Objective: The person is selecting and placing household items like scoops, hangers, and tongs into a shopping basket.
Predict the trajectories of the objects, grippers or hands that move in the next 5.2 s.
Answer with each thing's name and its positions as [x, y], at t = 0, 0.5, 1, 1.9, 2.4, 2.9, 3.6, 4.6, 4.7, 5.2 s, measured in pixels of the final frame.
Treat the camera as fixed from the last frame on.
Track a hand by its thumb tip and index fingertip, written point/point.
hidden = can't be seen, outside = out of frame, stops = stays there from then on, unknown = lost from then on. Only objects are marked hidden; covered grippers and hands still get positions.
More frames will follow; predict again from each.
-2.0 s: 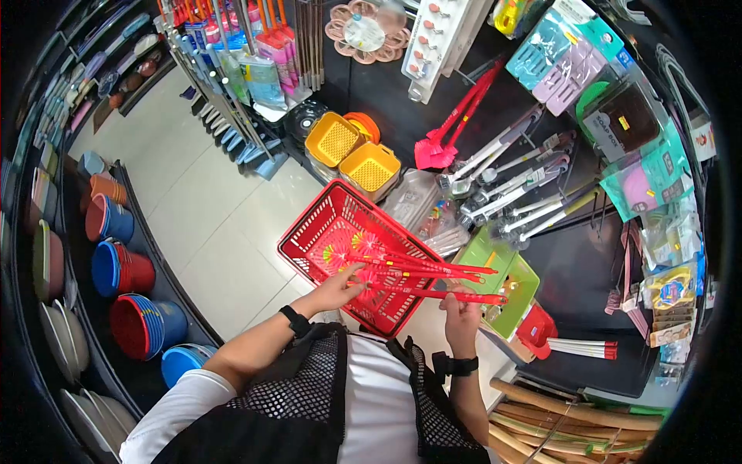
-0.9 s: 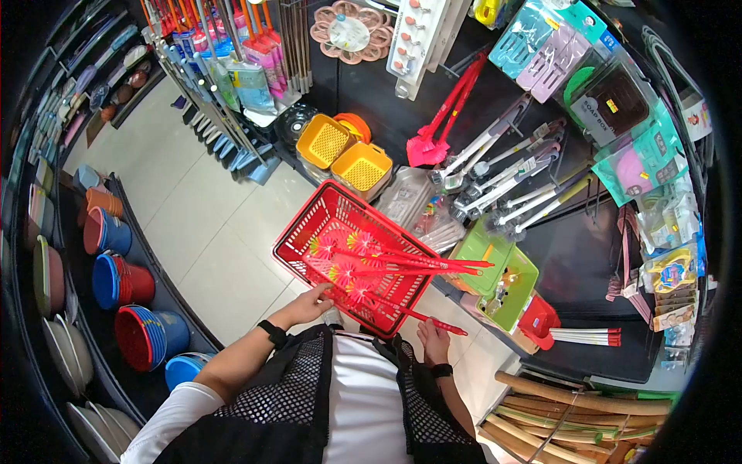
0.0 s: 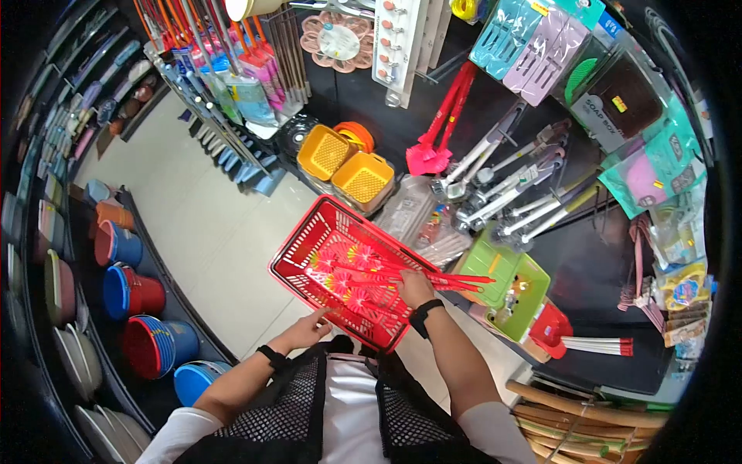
red brush with pink bristles: [441, 119] [441, 119] [441, 119] [441, 119] [429, 131] [418, 131] [375, 260] [399, 287] stops
left hand: [330, 323]/[329, 305] [322, 332]/[318, 315] [333, 322]/[330, 303] [342, 317]/[336, 300] [335, 324]/[329, 312] [336, 299]/[337, 286] [327, 263]/[328, 232] [294, 293]/[298, 280] [298, 295]/[302, 281] [311, 303]/[314, 288]
right hand: [398, 276]/[402, 271] [395, 279]/[396, 276] [412, 291]/[419, 290] [440, 154]/[444, 146] [435, 94]/[438, 92] [417, 122]/[421, 117] [374, 258]/[380, 245] [404, 318]/[400, 318] stops

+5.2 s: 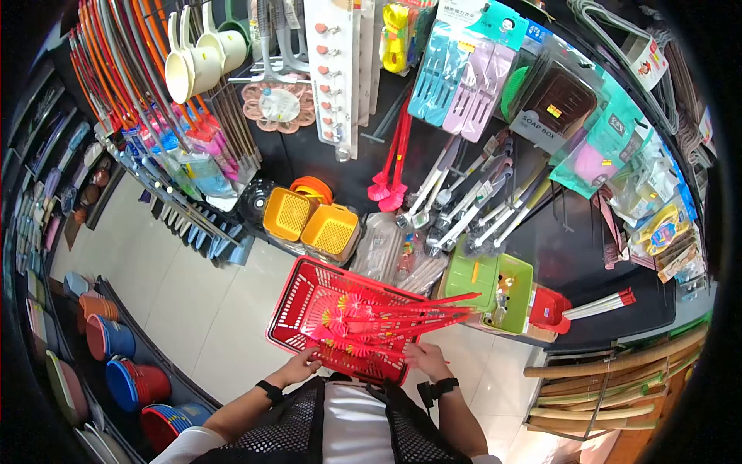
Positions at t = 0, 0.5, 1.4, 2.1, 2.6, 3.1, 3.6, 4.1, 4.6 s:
red brush with pink bristles: [392, 153] [397, 160] [374, 189] [380, 295] [381, 325] [383, 332] stops
left hand: [321, 359]/[319, 344] [332, 352]/[325, 340] [333, 312]/[330, 296] [355, 301]/[352, 285] [356, 335]/[359, 319] [331, 351]/[331, 337] [336, 353]/[335, 343] [342, 347]/[339, 337] [331, 358]/[326, 349]
right hand: [411, 346]/[407, 351] [403, 159]/[406, 152] [369, 174]/[372, 166] [386, 296]/[393, 281] [407, 321]/[407, 319] [423, 326]/[416, 334] [430, 331]/[421, 339] [412, 189]/[410, 184] [393, 124]/[400, 123]

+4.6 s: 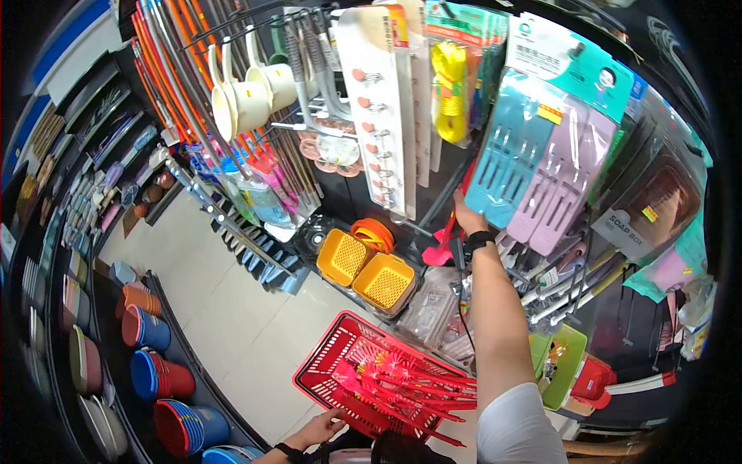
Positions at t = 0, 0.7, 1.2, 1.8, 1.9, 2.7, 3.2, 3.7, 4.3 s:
red brush with pink bristles: [450, 223] [417, 302] [414, 392] [404, 409] [405, 412] [403, 417] [403, 417] [403, 417] hidden
red brush with pink bristles: hidden [452, 208] [452, 208] [452, 208] [452, 208] [452, 208] [455, 224] [456, 204] [421, 278]
left hand: [345, 421]/[344, 411] [365, 378]/[367, 355] [373, 396]/[376, 378] [359, 405]/[366, 394] [359, 407]/[365, 394] [359, 413]/[363, 404] [364, 414]/[365, 405] [350, 421]/[351, 413] [362, 399]/[365, 387]
right hand: [454, 187]/[462, 184] [399, 306]/[409, 296] [404, 397]/[413, 390] [414, 415]/[417, 411] [413, 417]/[414, 415] [442, 382]/[438, 377] [462, 214]/[464, 208] [464, 178]/[473, 180] [413, 258]/[421, 249]

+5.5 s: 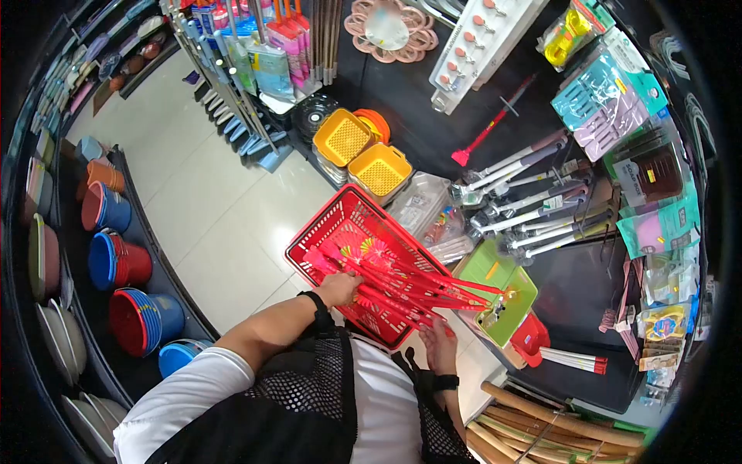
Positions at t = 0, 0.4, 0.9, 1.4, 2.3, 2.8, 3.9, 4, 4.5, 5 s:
red brush with pink bristles: [492, 125] [492, 125] [492, 125] [499, 160] [472, 147] [453, 217] [391, 301] [391, 302] [392, 301] [384, 301]
left hand: [357, 292]/[364, 280] [356, 299]/[360, 284] [355, 302]/[360, 290] [362, 299]/[362, 287] [372, 277]/[371, 265] [390, 250]/[389, 218] [350, 294]/[362, 276] [350, 297]/[362, 278] [349, 300]/[361, 281] [344, 300]/[354, 279]
right hand: [442, 317]/[437, 315] [432, 332]/[419, 339] [459, 277]/[453, 273] [504, 121]/[509, 117] [478, 138]/[481, 130] [457, 218]/[462, 206] [443, 312]/[436, 308] [443, 314]/[437, 310] [443, 312]/[437, 308] [420, 314]/[407, 315]

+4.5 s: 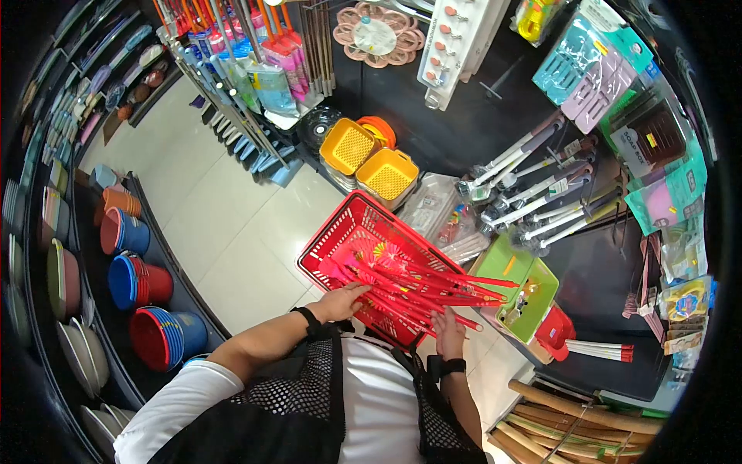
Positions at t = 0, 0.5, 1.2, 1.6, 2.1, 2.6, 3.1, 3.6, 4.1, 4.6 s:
white brush with blue-gray grip: [510, 152] [510, 152] [510, 152] [515, 158] [505, 184] [512, 233] [440, 292] [426, 275] [420, 265] [415, 267]
left hand: [360, 303]/[371, 283] [355, 303]/[364, 282] [363, 304]/[367, 283] [367, 307]/[362, 285] [375, 301]/[377, 279] [395, 287]/[403, 260] [405, 283]/[409, 274] [380, 276]/[387, 255] [347, 289]/[349, 270] [362, 292]/[365, 274]
right hand: [455, 309]/[450, 305] [434, 313]/[422, 315] [521, 208]/[517, 202] [530, 139]/[538, 140] [529, 162]/[537, 157] [525, 231]/[537, 226] [479, 312]/[489, 306] [473, 288]/[470, 287] [463, 279]/[458, 280] [470, 292]/[466, 290]

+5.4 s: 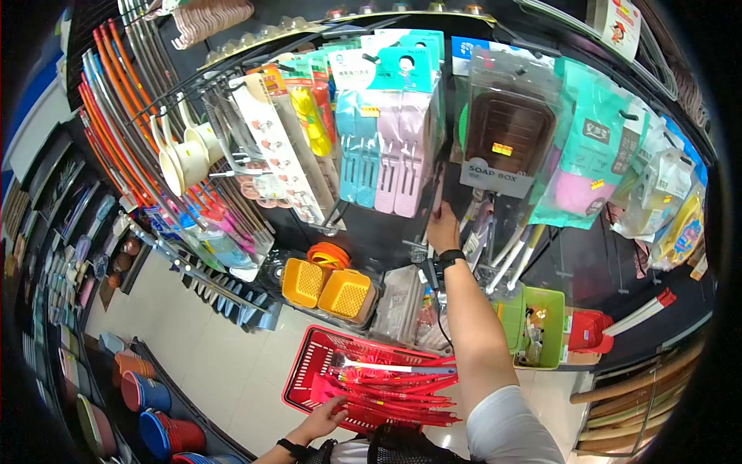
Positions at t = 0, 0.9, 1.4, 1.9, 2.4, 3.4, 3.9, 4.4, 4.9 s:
white brush with pink grip and wide head: [436, 215] [411, 326] [383, 378] [378, 367] [390, 358] stops
white brush with pink grip: [412, 232] [412, 232] [412, 232] [412, 232] [412, 232] [438, 216] [413, 255] [397, 308] [369, 387]
left hand: [348, 408]/[345, 391] [366, 356]/[356, 326] [354, 385]/[357, 375] [334, 398]/[330, 376] [328, 411]/[323, 393] [347, 413]/[341, 393] [343, 413]/[338, 395] [349, 388]/[346, 364] [348, 390]/[346, 371]
right hand: [425, 205]/[435, 198] [390, 340]/[392, 325] [390, 397]/[392, 389] [387, 373]/[389, 365] [418, 356]/[417, 355] [425, 207]/[444, 192] [419, 227]/[423, 220] [389, 304]/[394, 292] [384, 393]/[388, 385]

